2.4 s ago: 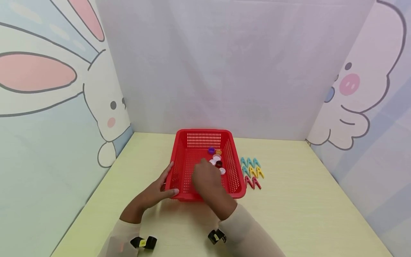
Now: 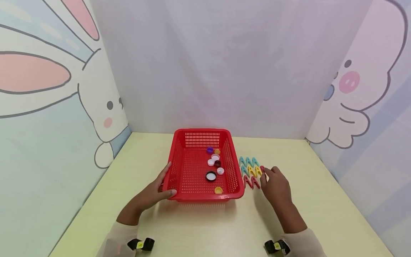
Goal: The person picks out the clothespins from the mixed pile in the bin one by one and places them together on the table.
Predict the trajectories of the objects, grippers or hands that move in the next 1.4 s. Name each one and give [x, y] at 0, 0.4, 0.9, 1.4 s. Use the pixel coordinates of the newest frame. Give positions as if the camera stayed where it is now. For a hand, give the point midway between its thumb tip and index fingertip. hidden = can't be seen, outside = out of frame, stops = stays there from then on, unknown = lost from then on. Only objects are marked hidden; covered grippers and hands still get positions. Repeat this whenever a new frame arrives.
red clothespin: [263, 171] [263, 173] [262, 179] hidden
right hand: [266, 174] [266, 177] [263, 182] unknown

